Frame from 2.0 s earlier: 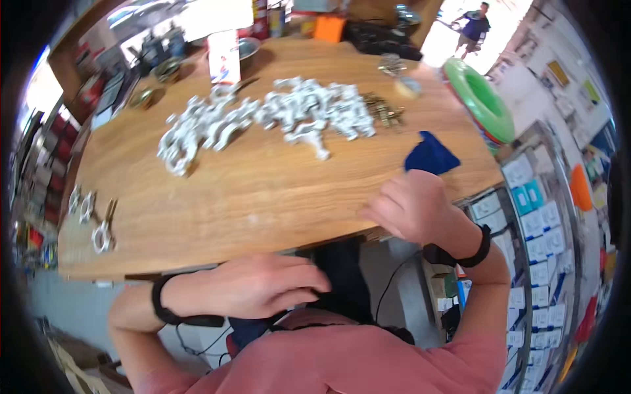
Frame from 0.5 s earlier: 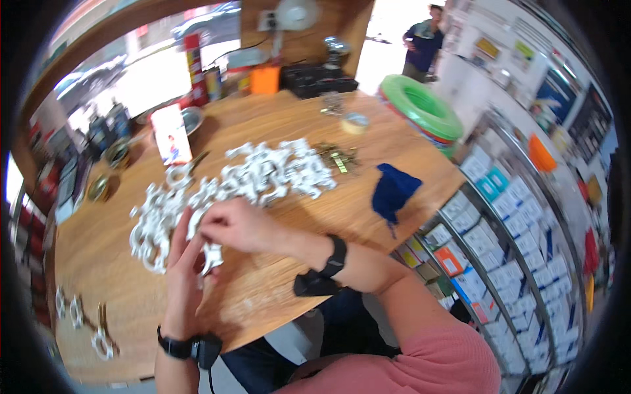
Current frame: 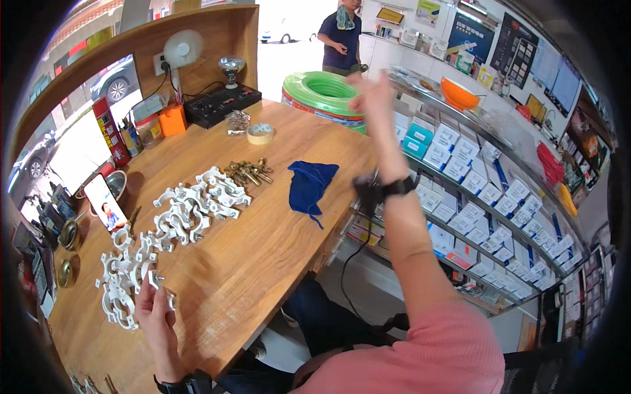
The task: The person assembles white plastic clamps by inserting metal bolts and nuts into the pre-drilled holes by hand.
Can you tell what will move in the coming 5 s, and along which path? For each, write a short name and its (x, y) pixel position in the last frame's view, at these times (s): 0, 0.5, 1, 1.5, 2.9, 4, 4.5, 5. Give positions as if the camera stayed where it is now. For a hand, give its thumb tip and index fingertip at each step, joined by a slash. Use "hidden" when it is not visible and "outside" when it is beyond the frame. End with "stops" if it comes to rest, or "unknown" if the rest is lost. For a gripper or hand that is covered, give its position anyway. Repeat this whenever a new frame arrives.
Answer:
white plastic half clamp: (158, 284) (155, 290) (151, 284) (146, 281) (151, 280) (151, 281) (149, 280) (145, 281)
left hand: (159, 289)/(149, 272) (147, 285)/(138, 271) (168, 284)/(151, 267) (165, 284)/(149, 270) (170, 283)/(153, 270) (168, 283)/(153, 272) (167, 283)/(153, 272) (161, 281)/(148, 272)
right hand: (352, 76)/(349, 78) (147, 248)/(160, 251) (159, 270)/(162, 267) (157, 261)/(155, 258) (164, 272)/(165, 270) (161, 268)/(163, 268) (158, 264)/(159, 266) (155, 254)/(158, 260)

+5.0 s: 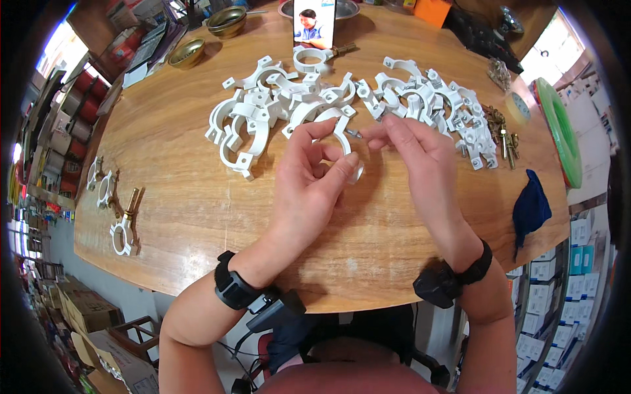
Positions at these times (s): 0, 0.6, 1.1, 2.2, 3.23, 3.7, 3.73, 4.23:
white plastic half clamp: (346, 146) (360, 154) (355, 152) (356, 156) (351, 147) (348, 157) (348, 152) (351, 145)
small silver bolt: (354, 133) (366, 138) (359, 139) (359, 141) (355, 133) (354, 145) (355, 141) (353, 131)
left hand: (354, 158)/(337, 127) (364, 169)/(346, 134) (364, 168)/(347, 135) (361, 165)/(344, 137) (353, 156)/(338, 130) (352, 166)/(336, 138) (352, 164)/(336, 136) (353, 157)/(338, 132)
right hand: (386, 122)/(371, 129) (370, 144)/(369, 134) (371, 136)/(362, 137) (364, 143)/(362, 145) (360, 134)/(357, 139) (359, 141)/(357, 151) (358, 142)/(356, 152) (361, 129)/(355, 141)

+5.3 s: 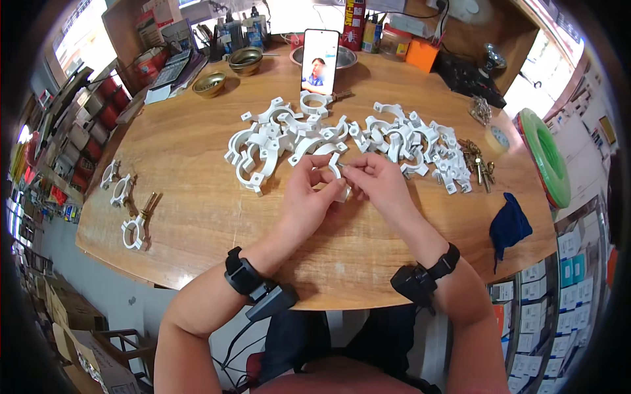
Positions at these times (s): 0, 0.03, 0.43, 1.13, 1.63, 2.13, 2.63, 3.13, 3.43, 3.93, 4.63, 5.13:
white plastic half clamp: (338, 174) (338, 174) (338, 177) (336, 171) (335, 199) (334, 197) (329, 193) (322, 189) (316, 185) (321, 194) (328, 198) (331, 193)
small silver bolt: (341, 165) (341, 166) (342, 168) (342, 161) (342, 164) (342, 167) (342, 170) (334, 166) (332, 168) (339, 172) (352, 171) (356, 166)
left hand: (341, 180)/(330, 162) (342, 180)/(330, 162) (343, 180)/(330, 163) (340, 176)/(329, 160) (340, 183)/(346, 174) (344, 172)/(353, 172) (332, 162)/(350, 166) (322, 162)/(343, 159) (317, 157)/(335, 155) (327, 165)/(341, 159) (335, 167)/(347, 166) (335, 163)/(351, 158)
right hand: (346, 167)/(344, 171) (346, 168)/(345, 168) (350, 162)/(347, 164) (356, 161)/(358, 159) (360, 200)/(362, 194) (359, 177)/(353, 168) (358, 166)/(351, 157) (351, 168)/(337, 172) (349, 160)/(339, 170) (354, 163)/(341, 173) (353, 177)/(343, 172) (356, 173)/(348, 161)

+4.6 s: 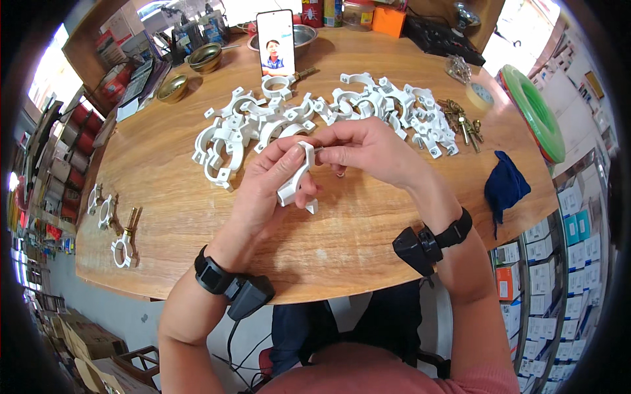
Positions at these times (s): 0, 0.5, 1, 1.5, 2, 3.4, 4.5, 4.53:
white plastic half clamp: (295, 181) (299, 176) (299, 177) (286, 176) (283, 160) (284, 170) (313, 222) (312, 220)
small silver bolt: (317, 149) (321, 142) (320, 141) (327, 142) hidden (339, 159) stops
left hand: (296, 147)/(312, 144) (296, 143)/(315, 135) (299, 144)/(310, 132) (271, 133)/(286, 128) (250, 130)/(271, 128) (281, 141)/(293, 145) (335, 202)/(334, 207) (334, 200)/(333, 205)
right hand: (320, 155)/(309, 151) (323, 150)/(313, 138) (322, 148)/(316, 141) (335, 147)/(335, 140) (317, 148)/(313, 157) (364, 92)/(357, 98) (347, 135)/(333, 118) (349, 135)/(337, 120)

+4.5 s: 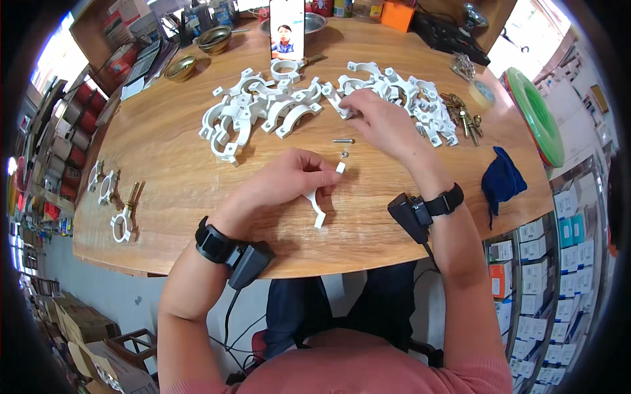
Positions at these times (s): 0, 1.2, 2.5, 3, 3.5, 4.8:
white plastic half clamp: (315, 198) (290, 164) (313, 171) stops
white plastic half clamp: hidden hidden (319, 116) (329, 128) (323, 126) (315, 128)
left hand: (338, 179)/(336, 184) (300, 139)/(301, 130) (329, 146)/(316, 85) (331, 143)/(320, 94) (332, 147)/(313, 101) (324, 139)/(310, 104)
right hand: (355, 119)/(344, 104) (343, 79)/(344, 71) (352, 101)/(338, 108) (343, 105)/(340, 119) (333, 116)/(331, 121) (345, 110)/(333, 109)

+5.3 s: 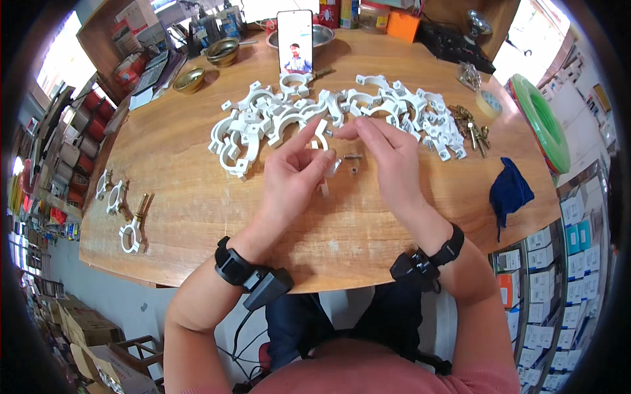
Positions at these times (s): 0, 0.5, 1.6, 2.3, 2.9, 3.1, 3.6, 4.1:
right hand: (359, 125)/(344, 128) (347, 131)/(337, 139) (362, 122)/(348, 116) (360, 127)/(345, 132) (345, 133)/(336, 137) (345, 134)/(334, 140) (341, 132)/(335, 142) (339, 133)/(332, 142)

